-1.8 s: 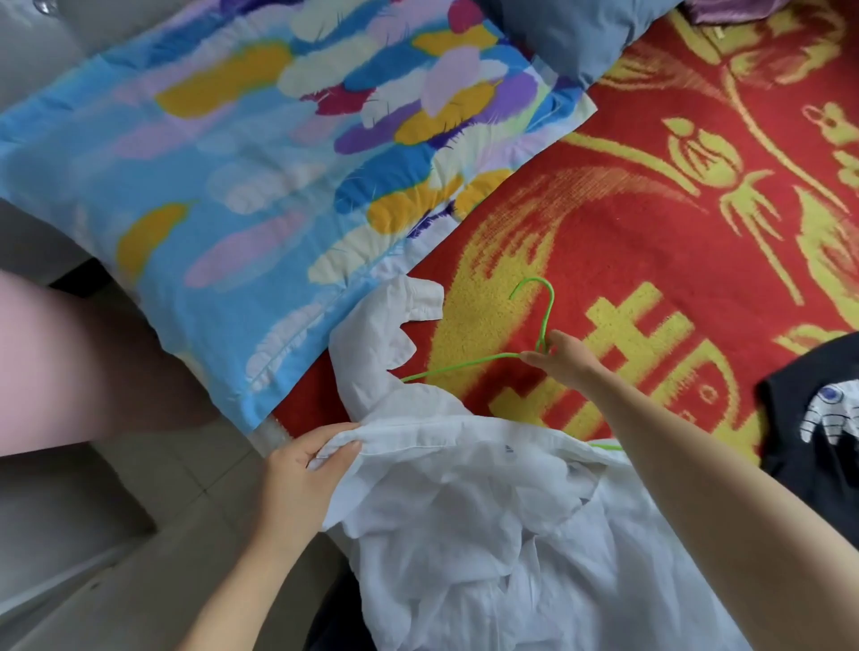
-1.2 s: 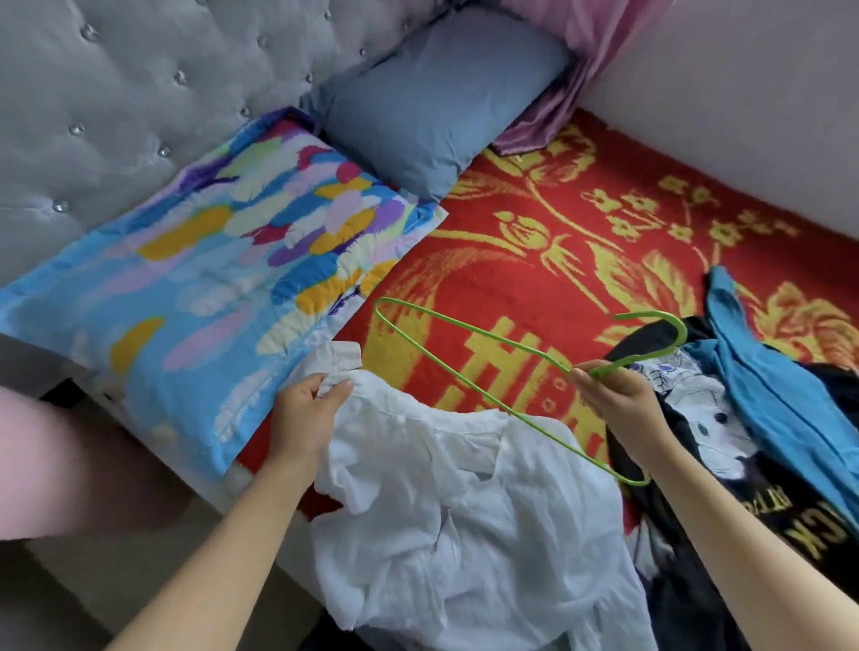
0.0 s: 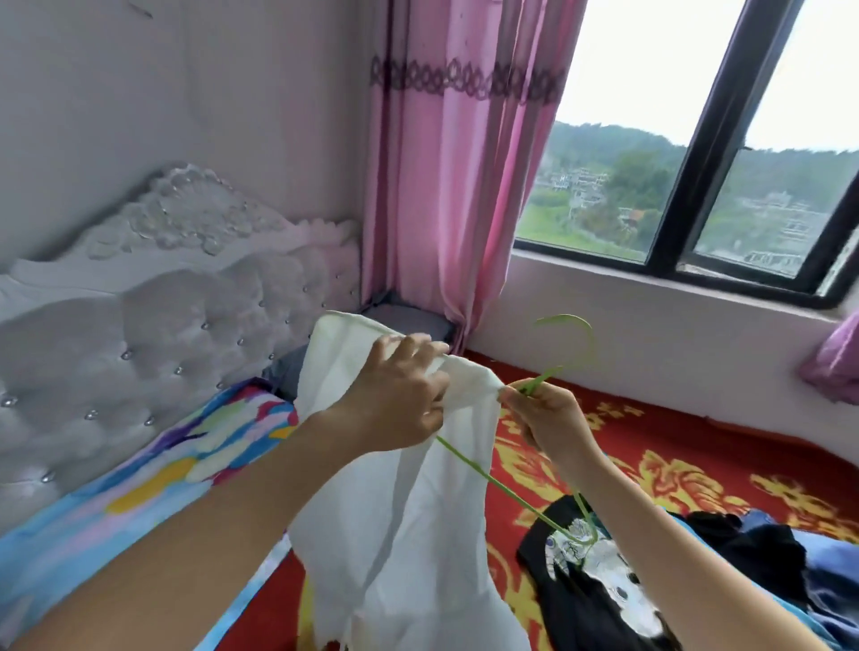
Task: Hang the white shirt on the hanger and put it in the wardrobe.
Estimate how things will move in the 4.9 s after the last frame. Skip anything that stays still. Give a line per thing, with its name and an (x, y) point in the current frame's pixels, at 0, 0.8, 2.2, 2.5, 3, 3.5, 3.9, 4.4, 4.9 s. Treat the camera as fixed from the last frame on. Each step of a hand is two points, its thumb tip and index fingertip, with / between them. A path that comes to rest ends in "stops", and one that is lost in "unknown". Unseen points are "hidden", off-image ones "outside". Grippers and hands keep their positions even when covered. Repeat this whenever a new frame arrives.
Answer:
white shirt: (403, 510) (381, 468) (468, 497) (498, 509) (490, 433) (457, 442) (444, 471) (398, 496) (199, 641)
lime green hanger: (517, 392) (544, 257) (462, 238) (510, 327) (454, 208) (492, 211) (504, 222) (436, 199) (134, 280)
left hand: (429, 406)/(425, 393) (470, 224)/(473, 209) (376, 252)/(377, 206) (439, 328)/(432, 309) (396, 273)/(373, 242) (342, 246)/(332, 228) (349, 286)/(341, 252) (228, 250)/(224, 244) outside
right hand: (501, 391)/(498, 401) (654, 402)/(624, 416) (723, 323)/(735, 326) (714, 314)/(724, 321) (596, 373)/(599, 379) (577, 269)/(640, 283) (582, 281)/(638, 309) (546, 274)/(540, 224) (225, 290)/(291, 325)

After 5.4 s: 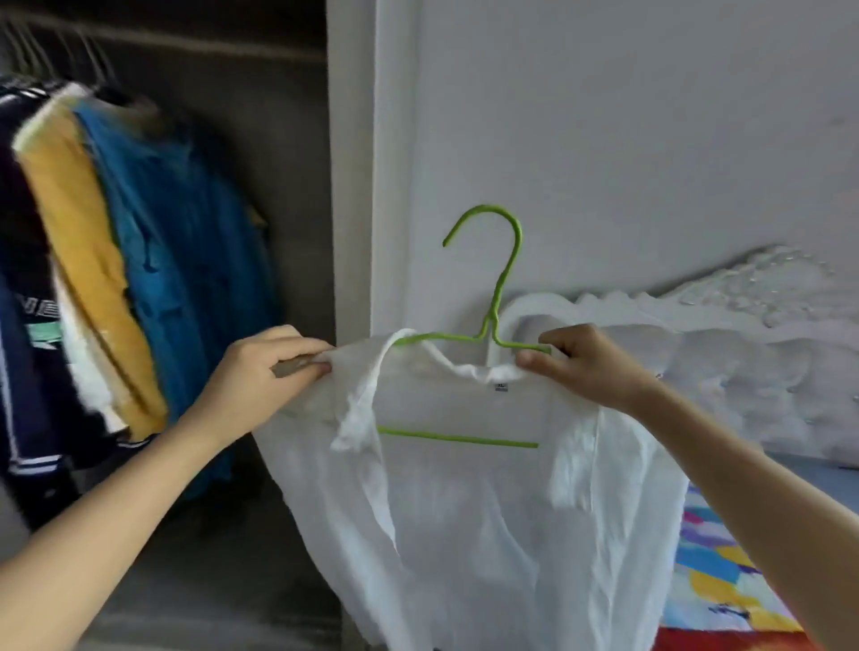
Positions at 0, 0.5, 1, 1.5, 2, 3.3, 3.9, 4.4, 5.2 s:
white shirt: (476, 510) (218, 504) (154, 303) (122, 215) (43, 182) (14, 159) (26, 190) stops
lime green hanger: (489, 333) (252, 313) (210, 187) (204, 134) (187, 109) (136, 84) stops
left hand: (324, 368)/(343, 341) outside outside (10, 232)/(13, 220) outside outside (79, 152)/(59, 111) (180, 193)/(172, 151) (107, 183)/(115, 156)
right hand: (510, 353)/(567, 364) (269, 330)/(308, 355) (217, 213)/(203, 226) (216, 152)/(206, 159) (184, 119)/(183, 122) (128, 86)/(141, 112) (262, 125)/(281, 125) (351, 162)/(362, 158) (352, 165)/(366, 160)

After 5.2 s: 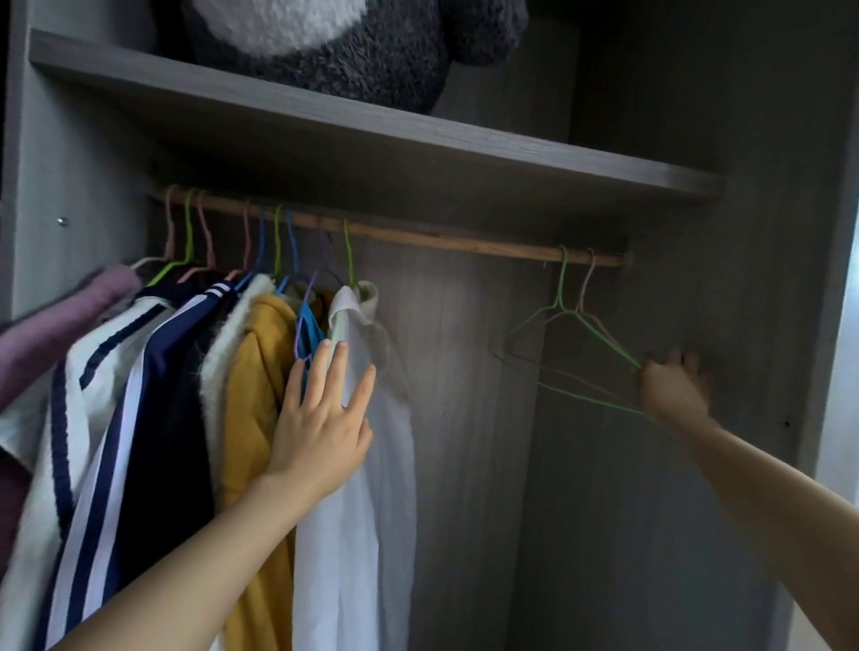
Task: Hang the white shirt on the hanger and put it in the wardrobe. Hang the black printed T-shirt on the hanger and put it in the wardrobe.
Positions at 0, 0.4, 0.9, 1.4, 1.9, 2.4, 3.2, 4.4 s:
pale green hanger: (560, 307) (538, 271) (532, 312) outside hidden hidden hidden hidden
left hand: (353, 419)/(357, 376) (354, 429)/(357, 371) (407, 473)/(397, 377) outside/(851, 555) unknown
right hand: (652, 377)/(654, 368) (634, 343)/(638, 331) (714, 409)/(700, 428) outside unknown

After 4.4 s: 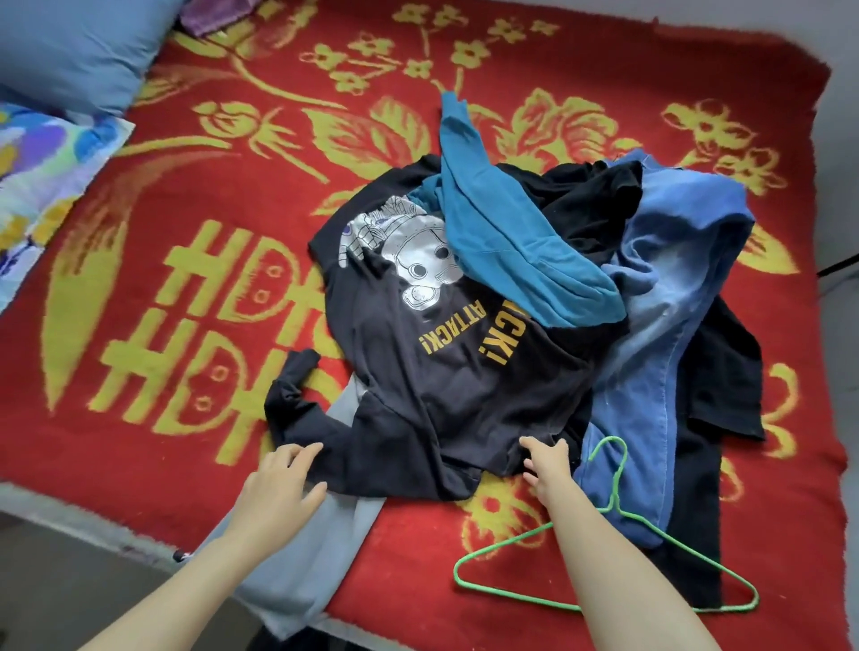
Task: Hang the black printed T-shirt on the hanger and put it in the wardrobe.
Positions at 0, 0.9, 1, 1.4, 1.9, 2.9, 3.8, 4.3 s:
black and teal printed T-shirt: (456, 329) (452, 330) (452, 331) (398, 337) (407, 259) (327, 394) (392, 420) (418, 431)
left hand: (327, 469)/(321, 427) (319, 520)/(322, 489) (332, 523)/(336, 492) (335, 443)/(347, 411) (125, 256)/(149, 198) unknown
right hand: (518, 442)/(552, 436) (535, 472)/(548, 485) (564, 471)/(575, 488) (626, 393)/(642, 418) unknown

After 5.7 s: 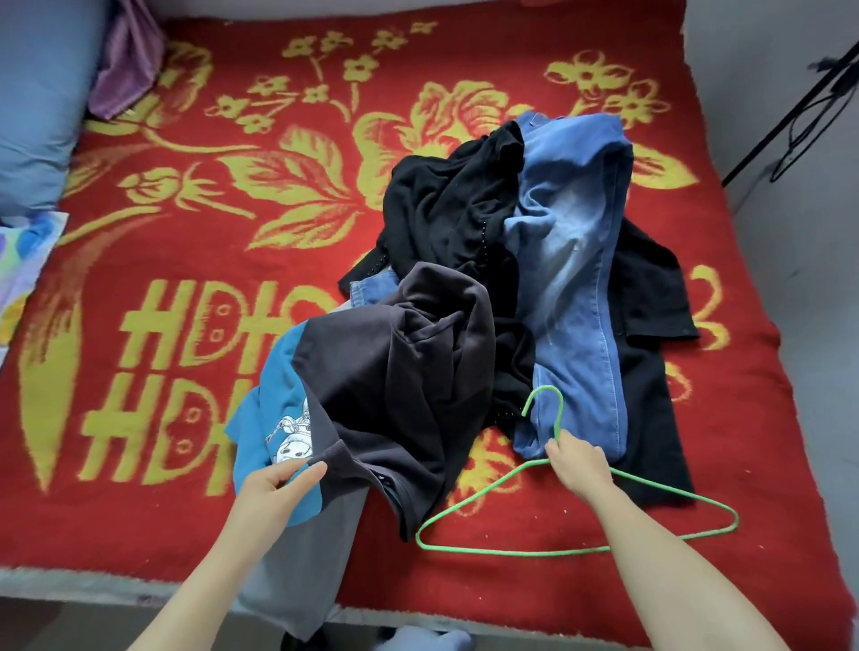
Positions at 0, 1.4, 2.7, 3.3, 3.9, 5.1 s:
pale green hanger: (560, 454) (570, 330) (531, 318) (482, 331) outside hidden
black and teal printed T-shirt: (376, 403) (243, 458) (128, 475) (114, 484) outside outside
left hand: (325, 467)/(319, 489) (151, 378)/(182, 382) (13, 340)/(30, 336) (27, 349)/(5, 341) outside unknown
right hand: (556, 439)/(560, 448) (574, 289)/(556, 335) (520, 266)/(513, 344) (466, 278)/(474, 343) unknown

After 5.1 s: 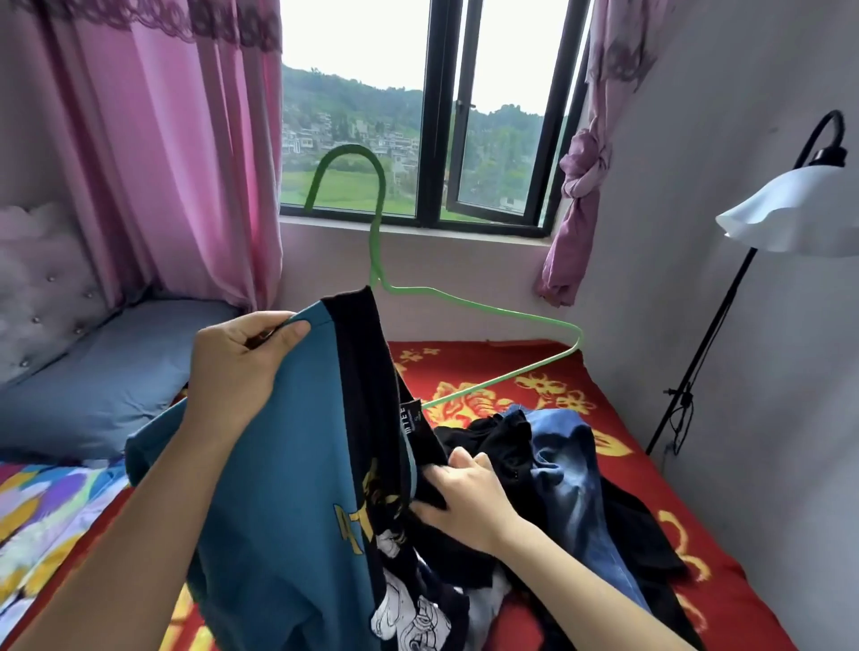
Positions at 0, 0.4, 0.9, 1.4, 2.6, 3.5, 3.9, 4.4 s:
pale green hanger: (380, 283) (240, 363) (338, 355) (317, 280) (356, 199) (286, 161) (384, 226) (358, 255)
black and teal printed T-shirt: (336, 503) (328, 541) (324, 536) (301, 475) (311, 444) (260, 450) (300, 460) (271, 489)
left hand: (309, 322)/(309, 305) (176, 412)/(187, 398) (251, 373)/(258, 361) (217, 303)/(220, 273) (154, 266)/(96, 306) (43, 258)/(44, 283) (200, 292)/(156, 318) (176, 323)/(121, 349)
right hand: (405, 499)/(416, 471) (532, 440)/(554, 441) (425, 365)/(426, 361) (438, 261)/(432, 268) (419, 237)/(427, 257) (489, 272)/(473, 304) (412, 266)/(426, 299) (393, 288)/(424, 329)

